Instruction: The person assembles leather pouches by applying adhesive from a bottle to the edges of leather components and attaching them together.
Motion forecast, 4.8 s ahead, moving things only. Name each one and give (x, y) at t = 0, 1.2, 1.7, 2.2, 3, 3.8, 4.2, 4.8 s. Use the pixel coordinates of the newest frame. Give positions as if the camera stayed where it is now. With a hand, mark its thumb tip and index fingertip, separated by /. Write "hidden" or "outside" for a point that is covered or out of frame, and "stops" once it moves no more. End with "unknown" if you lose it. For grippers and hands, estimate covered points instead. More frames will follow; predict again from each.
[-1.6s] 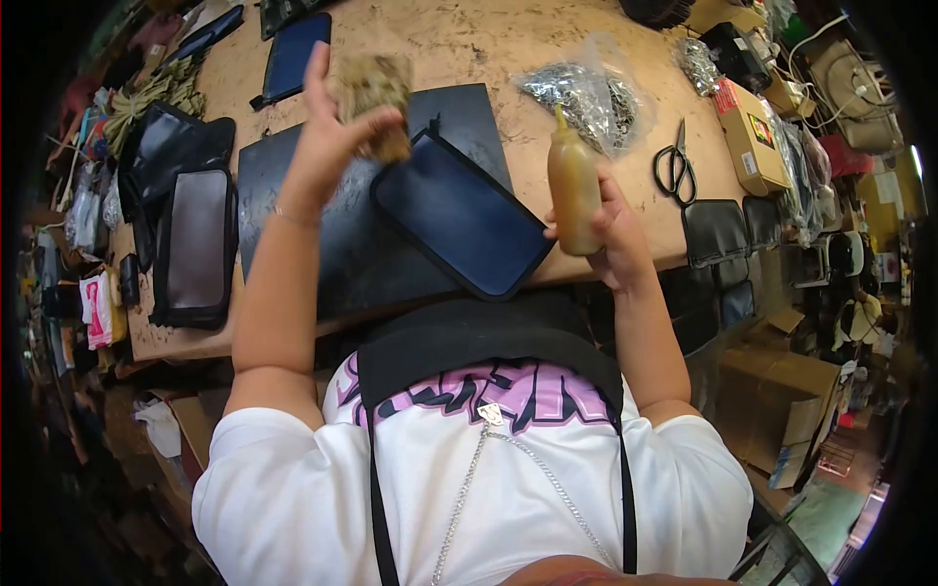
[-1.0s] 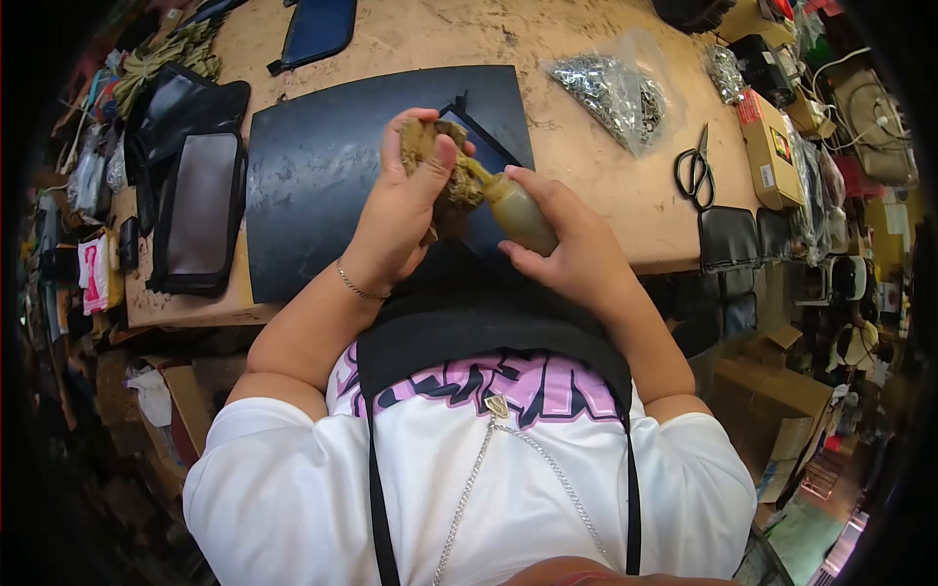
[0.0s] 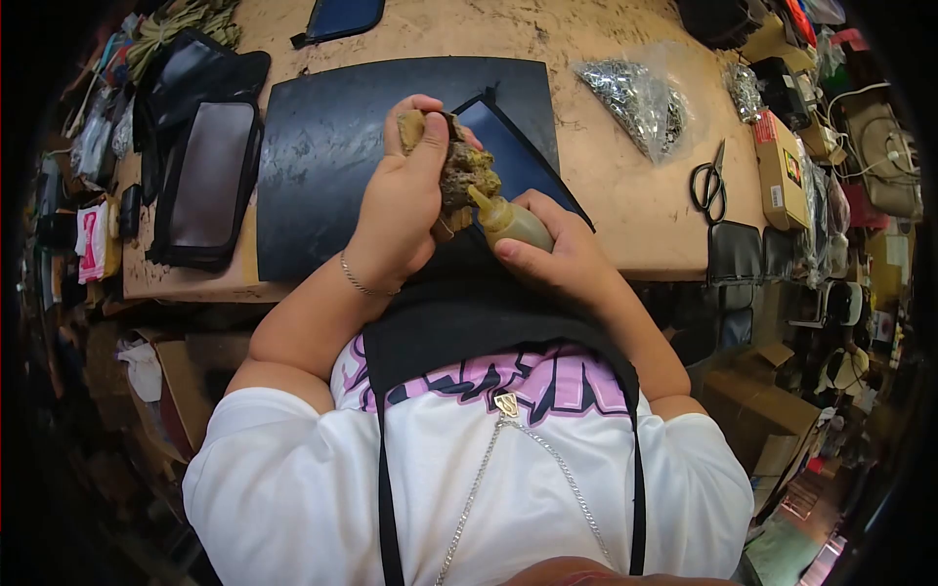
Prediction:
stained crumpled rag: (459, 173) (432, 186) (412, 64) (419, 37) stops
glue squeeze bottle: (516, 227) (511, 272) (588, 188) (642, 184) (631, 183) (646, 200) (646, 200) (639, 182)
blue and black leather pouch: (510, 164) (510, 164) (510, 164) (510, 164) (510, 164) (570, 219) (564, 250) (470, 92)
left hand: (440, 117)/(445, 108) (413, 107)/(436, 95) outside (392, 29)/(392, 7) (612, 543)/(645, 526) (558, 229)/(591, 212) (532, 265)/(546, 254) (429, 99)/(425, 35)
right hand: (496, 250)/(510, 234) (521, 270)/(494, 246) (572, 204)/(593, 166) (635, 212)/(659, 173) (617, 207)/(639, 171) (633, 237)/(648, 247) (651, 267)/(663, 299) (643, 180)/(671, 149)

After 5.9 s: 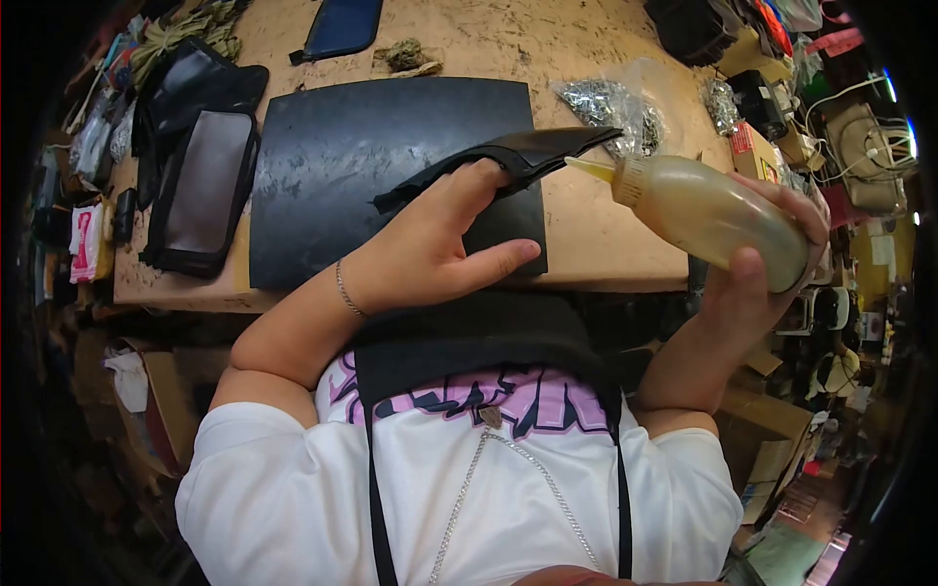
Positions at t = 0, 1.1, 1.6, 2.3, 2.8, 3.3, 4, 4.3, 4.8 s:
glue squeeze bottle: (706, 214) (664, 235) (652, 222) (645, 224) (673, 220) (664, 156) (634, 116) (630, 87) (639, 84)
blue and black leather pouch: (510, 158) (499, 143) (498, 139) (507, 145) (508, 151) (537, 213) (542, 210) stops
left hand: (529, 256)/(535, 173) (525, 237)/(519, 143) (524, 232)/(517, 142) (533, 243)/(528, 157) (534, 247)/(526, 159) (474, 162)/(524, 130) (504, 177)/(541, 135) (506, 174)/(539, 131) (425, 79)/(551, 124)
right hand: (747, 254)/(789, 190) (685, 285)/(761, 230) (647, 272)/(740, 229) (630, 277)/(732, 232) (671, 269)/(758, 235) (660, 198)/(748, 144) (646, 135)/(689, 74) (644, 104)/(674, 47) (667, 83)/(669, 40)

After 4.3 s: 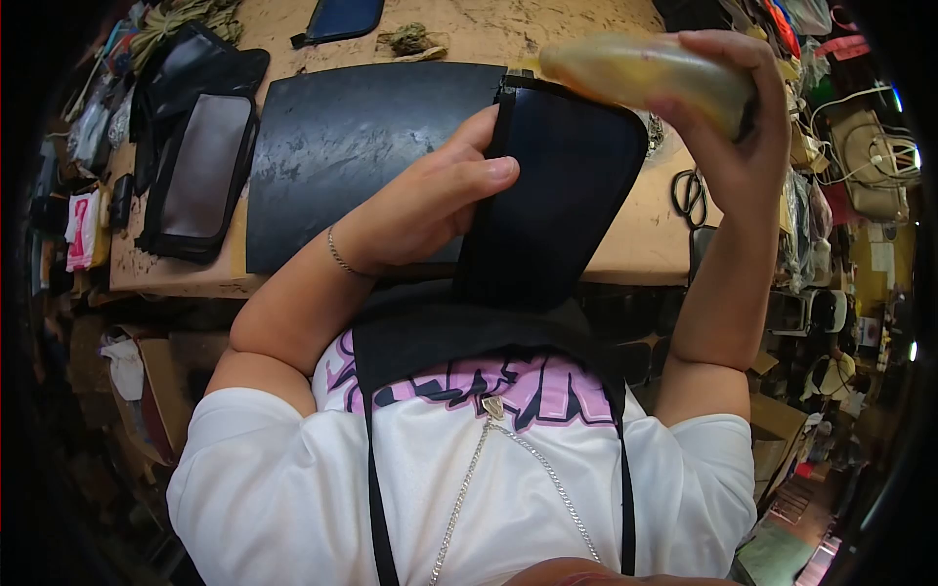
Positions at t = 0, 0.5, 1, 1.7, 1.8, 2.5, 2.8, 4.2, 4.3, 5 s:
glue squeeze bottle: (642, 76) (650, 74) (643, 79) (649, 91) (648, 94) (617, 154) (605, 180) (594, 251) (598, 238) (658, 100)
blue and black leather pouch: (548, 190) (549, 191) (550, 194) (556, 201) (556, 203) (547, 205) (546, 156) (512, 149) (513, 148) (551, 198)
left hand: (515, 157)/(548, 117) (432, 59)/(559, 110) (431, 60)/(556, 112) (436, 62)/(564, 117) (436, 63)/(564, 117) (418, 54)/(555, 106) (402, 41)/(540, 88) (353, 21)/(495, 38) (354, 23)/(496, 41) (416, 59)/(550, 106)
right hand: (657, 94)/(690, 38) (680, 74)/(682, 32) (666, 89)/(685, 39) (680, 88)/(680, 46) (679, 92)/(679, 51) (636, 159)/(648, 105) (616, 188)/(635, 130) (602, 271)/(618, 217) (606, 262)/(628, 206) (676, 103)/(708, 74)

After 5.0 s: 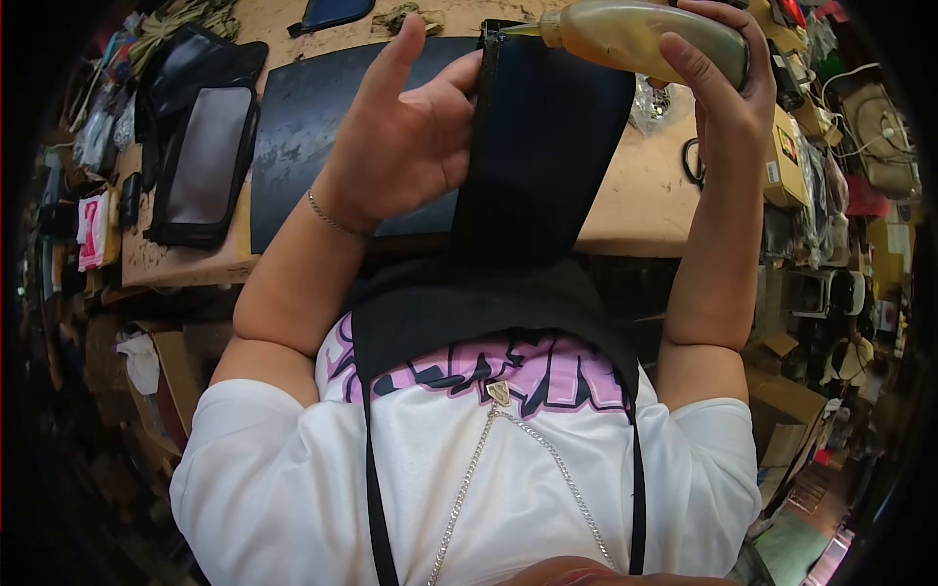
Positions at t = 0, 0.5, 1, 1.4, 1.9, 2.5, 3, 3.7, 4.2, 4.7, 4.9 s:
glue squeeze bottle: (645, 40) (636, 75) (608, 137) (589, 175) (600, 183) (680, 53) (668, 123) (665, 138) (664, 125) stops
blue and black leather pouch: (542, 146) (539, 148) (526, 133) (514, 129) (495, 110) (501, 77) (481, 71) (494, 68) (495, 68) (499, 69) (502, 71)
left hand: (391, 19)/(535, 57) (392, 15)/(536, 54) (384, 1)/(532, 30) (365, 1)/(508, 25) (349, 18)/(462, 31) (463, 111)/(467, 89) (446, 104)/(455, 79) (458, 104)/(463, 85) (463, 104)/(464, 103) stops
right hand: (662, 38)/(695, 12) (660, 72)/(677, 30) (625, 139)/(634, 89) (598, 182)/(609, 131) (627, 192)/(618, 135) (736, 89)/(721, 55) (704, 156)/(759, 107) (674, 182)/(759, 127) (666, 168)/(758, 124) (662, 158)/(750, 124) (666, 164)/(749, 127)

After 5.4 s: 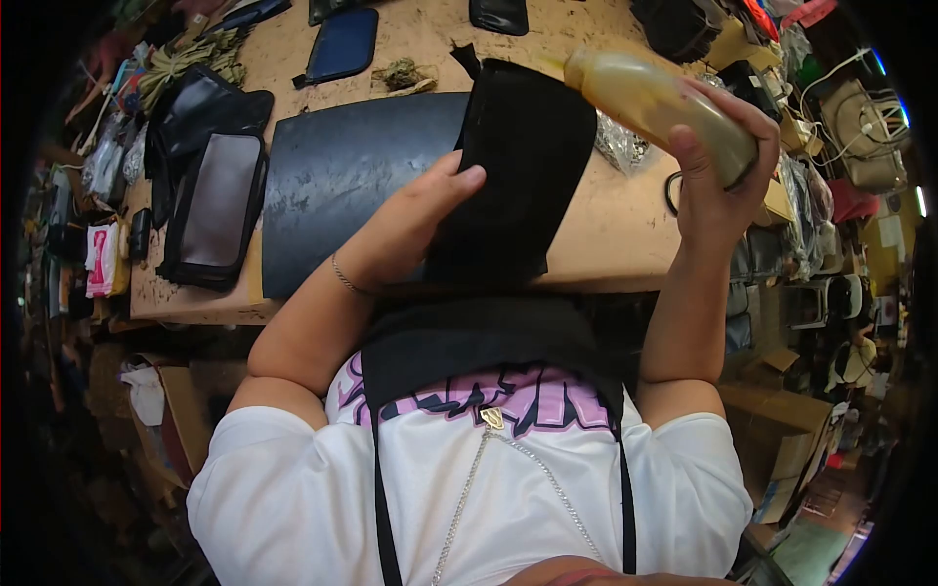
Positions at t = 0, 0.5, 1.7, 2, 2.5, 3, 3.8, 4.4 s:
glue squeeze bottle: (660, 108) (624, 93) (603, 85) (595, 97) (574, 132) (556, 178) (538, 243) (532, 228)
blue and black leather pouch: (513, 173) (507, 185) (504, 186) (504, 187) (496, 190) (499, 165) (475, 179) (472, 179)
left hand: (481, 164)/(509, 165) (452, 162)/(497, 168) (400, 124)/(515, 155) (399, 126)/(515, 153) (402, 125)/(517, 152) (397, 125)/(512, 151) (367, 120)/(476, 122) (359, 124)/(475, 125)
right hand: (668, 129)/(719, 99) (623, 104)/(668, 75) (625, 78)/(644, 56) (617, 89)/(635, 64) (594, 126)/(611, 96) (572, 175)/(591, 138) (545, 253)/(563, 201) (541, 232)/(559, 181)

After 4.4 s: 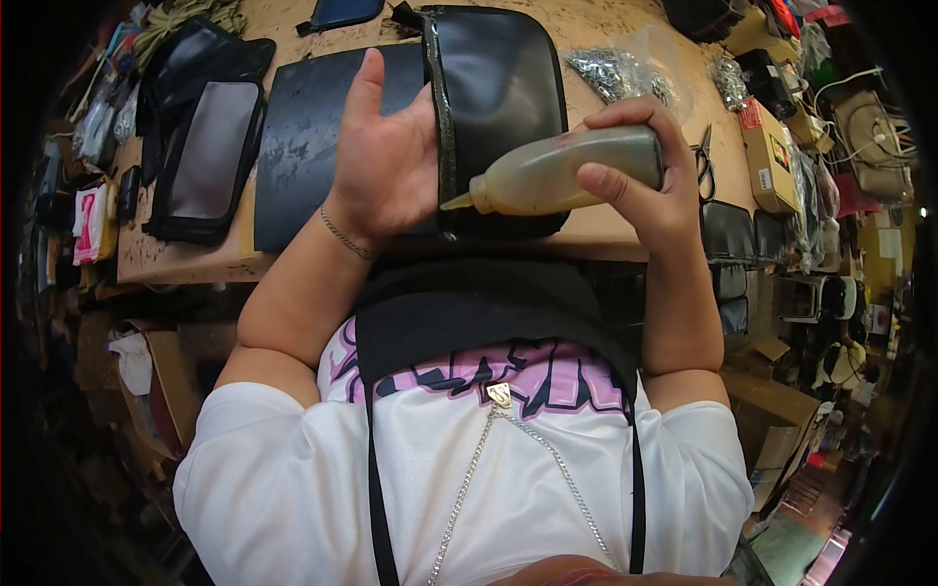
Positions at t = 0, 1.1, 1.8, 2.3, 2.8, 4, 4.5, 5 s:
glue squeeze bottle: (566, 171) (659, 62) (619, 103) (585, 168) (582, 208) (596, 142) (608, 144) (608, 144)
blue and black leather pouch: (498, 117) (538, 143) (532, 143) (523, 134) (514, 130) (556, 97) (688, 203) (632, 221)
left hand: (377, 50)/(504, 63) (413, 68)/(539, 107) (411, 66)/(535, 104) (401, 59)/(527, 87) (395, 56)/(517, 82) (439, 30)/(548, 65) (682, 245)/(673, 247) (630, 264)/(634, 265)
right hand: (576, 176)/(597, 125) (695, 59)/(707, 41) (640, 92)/(651, 70) (599, 165)/(616, 126) (594, 203)/(610, 156) (597, 178)/(609, 148) (727, 203)/(731, 186) (648, 189)/(645, 180)

